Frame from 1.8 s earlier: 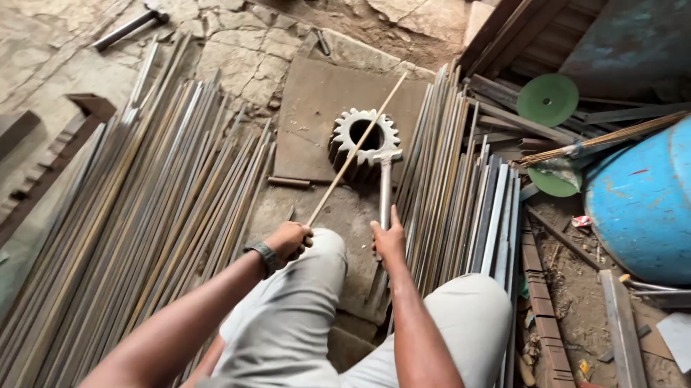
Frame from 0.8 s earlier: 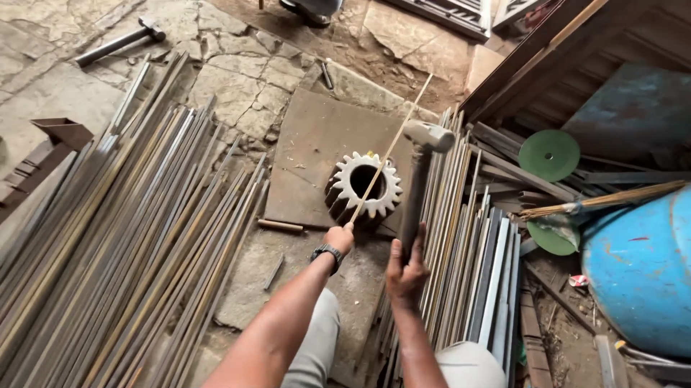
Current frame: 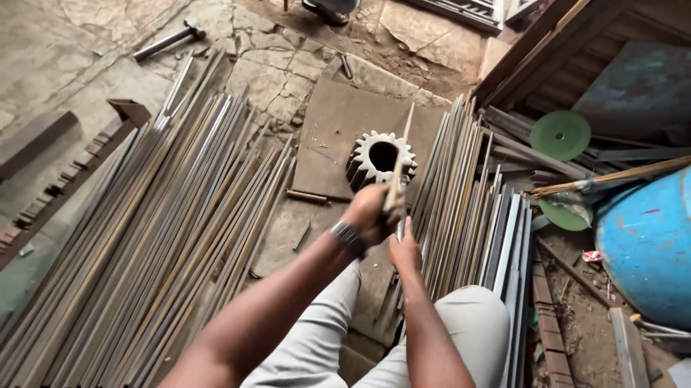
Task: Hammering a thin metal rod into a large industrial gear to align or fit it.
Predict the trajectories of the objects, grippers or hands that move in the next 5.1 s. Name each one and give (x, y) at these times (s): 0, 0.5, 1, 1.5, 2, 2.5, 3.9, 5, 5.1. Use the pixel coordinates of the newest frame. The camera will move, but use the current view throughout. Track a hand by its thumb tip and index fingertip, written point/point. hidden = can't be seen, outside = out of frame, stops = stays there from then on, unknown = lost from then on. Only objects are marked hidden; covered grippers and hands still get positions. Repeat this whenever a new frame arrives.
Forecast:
metal-handled hammer: (402, 216) (402, 229) (405, 225) (427, 166) (410, 176) hidden (440, 160) (407, 171) (407, 172)
thin metal rod: (402, 156) (425, 138) (413, 152) (367, 176) (369, 181) (416, 149) (323, 223) (425, 157) (425, 158)
left hand: (392, 182)/(399, 191) (419, 147)/(437, 151) (407, 167)/(413, 180) (306, 248)/(302, 259) (306, 254)/(303, 264) (407, 158)/(434, 168) (236, 318)/(227, 341) (419, 181)/(434, 188) (418, 182)/(434, 189)
right hand: (392, 236)/(411, 216) (392, 236)/(413, 219) (393, 235)/(414, 220) (408, 212)/(431, 197) (401, 214)/(417, 207) (387, 228)/(396, 229) (417, 205)/(443, 193) (382, 228)/(392, 212) (384, 227)/(394, 211)

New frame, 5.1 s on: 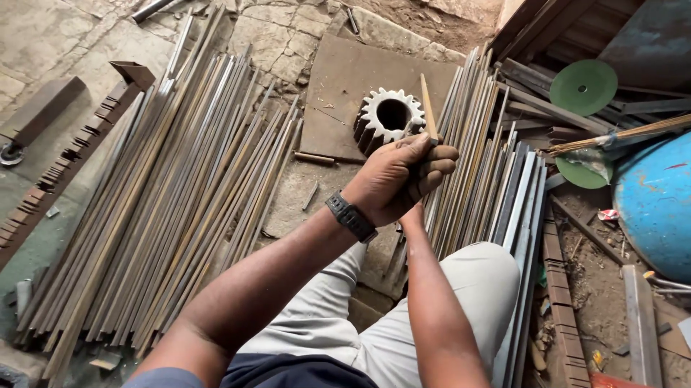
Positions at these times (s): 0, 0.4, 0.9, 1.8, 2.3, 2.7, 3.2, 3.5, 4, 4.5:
metal-handled hammer: (413, 131) (412, 135) (411, 140) (444, 119) (421, 162) (406, 212) (381, 220) (381, 220) (371, 219) (364, 228)
thin metal rod: (429, 108) (430, 111) (433, 117) (323, 207) (326, 198) (413, 142) hidden hidden hidden hidden
left hand: (421, 135)/(438, 142) (421, 137)/(442, 145) (424, 139)/(442, 152) (233, 305)/(231, 326) (244, 292)/(240, 303) (348, 192)/(340, 207) (412, 258)/(401, 251) (238, 236)/(227, 234) (138, 348)/(121, 349) (136, 334)/(109, 317)
right hand: (390, 191)/(401, 175) (398, 182)/(401, 168) (391, 188)/(397, 174) (420, 166)/(446, 155) (401, 195)/(413, 197) (395, 222)/(404, 221) (460, 213)/(458, 220) (409, 212)/(407, 218) (355, 268)/(370, 265) (358, 255)/(364, 260)

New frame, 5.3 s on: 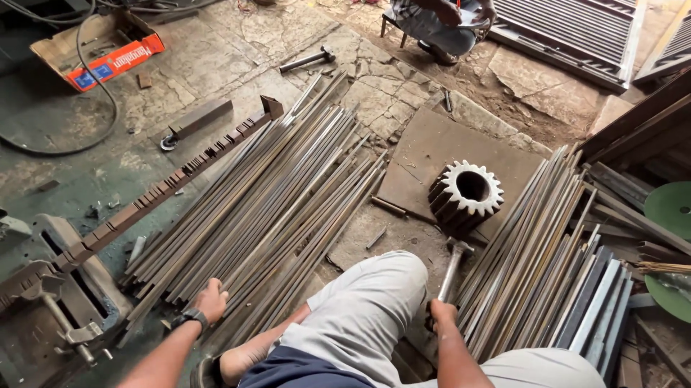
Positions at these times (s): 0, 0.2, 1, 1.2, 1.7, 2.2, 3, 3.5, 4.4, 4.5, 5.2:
metal-handled hammer: (450, 275) (448, 276) (446, 277) (447, 277) (450, 262) (443, 288) (447, 284) (518, 197) hidden hidden (490, 227)
thin metal rod: hidden hidden hidden (311, 225) (401, 190) (512, 189) (502, 199) (466, 192) (505, 179) (511, 175) (467, 202)
left hand: (227, 292)/(219, 282) (220, 291)/(214, 283) (244, 298)/(234, 283) (248, 289)/(240, 284) (318, 259)/(317, 270) (506, 202)/(521, 215) (494, 214)/(500, 222) (396, 242)/(387, 249) (495, 191)/(510, 206) (502, 185)/(520, 200) (419, 240)/(420, 253)
right hand: (430, 300)/(431, 307) (430, 293)/(435, 301) (431, 294)/(432, 303) (432, 293)/(435, 304) (435, 271)/(432, 277) (440, 273)/(437, 278) (446, 273)/(441, 278) (483, 242)/(510, 235) (468, 251)/(495, 245) (465, 250)/(488, 246) (469, 255)/(492, 247)

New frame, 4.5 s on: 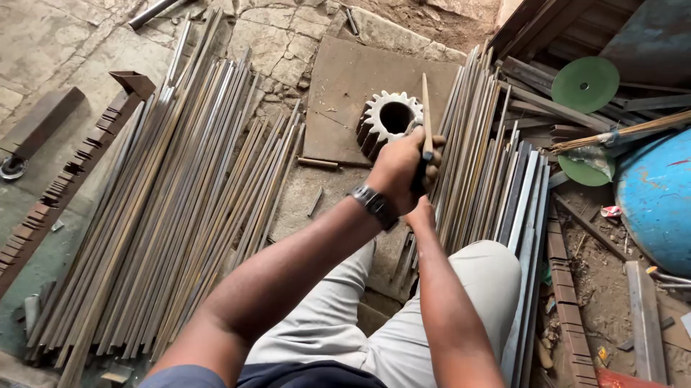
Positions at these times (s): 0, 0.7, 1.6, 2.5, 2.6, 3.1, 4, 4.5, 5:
metal-handled hammer: hidden (418, 168) (420, 143) (410, 127) (411, 127) (416, 167) (433, 133) (418, 131) (418, 154)
thin metal rod: (426, 115) (389, 151) (324, 203) (427, 110) (428, 111) (393, 151) (407, 98) (402, 114) (415, 116)
left hand: (418, 130)/(440, 143) (349, 206)/(353, 220) (244, 300)/(239, 318) (428, 127)/(445, 131) (425, 126)/(445, 131) (356, 212)/(363, 221) (371, 160)/(363, 173) (355, 187)/(352, 202) (406, 145)/(411, 155)
right hand: (400, 194)/(421, 183) (405, 200)/(425, 185) (410, 178)/(429, 164) (412, 177)/(419, 167) (403, 177)/(412, 166) (406, 197)/(424, 184) (414, 170)/(425, 165) (405, 174)/(423, 164) (408, 188)/(423, 178)

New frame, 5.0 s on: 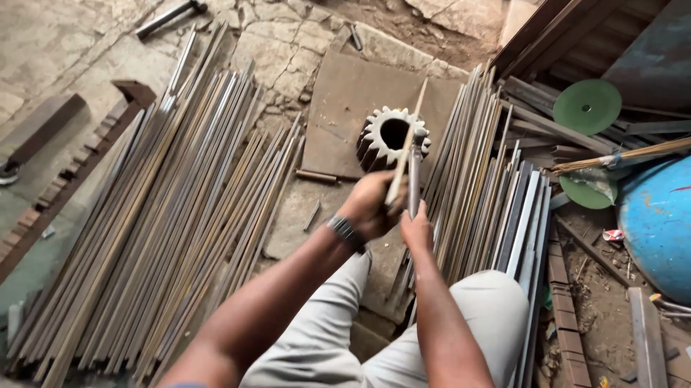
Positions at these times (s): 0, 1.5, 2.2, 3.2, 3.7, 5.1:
metal-handled hammer: (415, 176) (403, 214) (389, 230) (374, 237) (368, 240) hidden
thin metal rod: (408, 142) (379, 155) (448, 176) hidden hidden hidden
thin metal rod: hidden hidden hidden hidden (196, 253) (382, 166)
left hand: (398, 171)/(402, 183) (301, 226)/(303, 232) (410, 260)/(406, 254) (161, 386)/(150, 375) (145, 370)/(125, 380) (379, 173)/(400, 178)
right hand: (403, 209)/(420, 199) (384, 246)/(393, 246) (415, 233)/(413, 235) (366, 272)/(368, 276) (366, 259)/(363, 265) (377, 222)/(393, 208)

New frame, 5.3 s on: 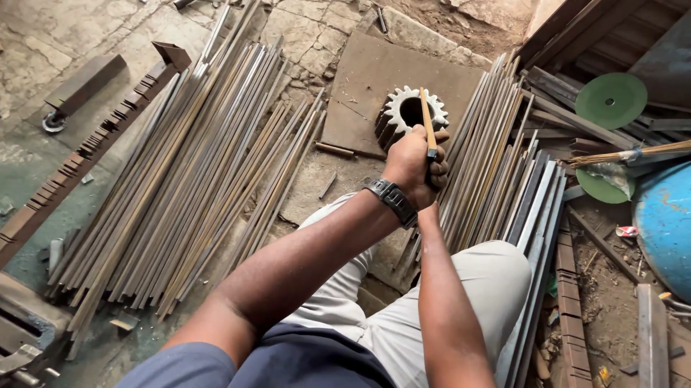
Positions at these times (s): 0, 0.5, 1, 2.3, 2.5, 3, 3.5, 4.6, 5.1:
metal-handled hammer: hidden hidden (444, 129) (439, 150) (439, 152) (438, 175) (435, 180) (462, 97) (425, 150)
thin metal rod: (428, 122) (433, 126) (396, 121) (393, 143) (426, 115) (453, 97) (457, 97) (432, 86) (431, 90)
left hand: (426, 131)/(446, 135) (431, 134)/(446, 137) (350, 179)/(347, 190) (347, 187)/(349, 201) (423, 126)/(425, 133) (453, 108)/(460, 112) (454, 107)/(463, 113) (396, 139)/(395, 157) (394, 141)/(387, 157)
right hand: (409, 186)/(414, 187) (402, 188)/(415, 175) (424, 175)/(436, 169) (430, 178)/(438, 182) (429, 181)/(431, 186) (429, 183)/(429, 187) (422, 186)/(428, 187) (435, 156)/(451, 146) (409, 189)/(418, 194)

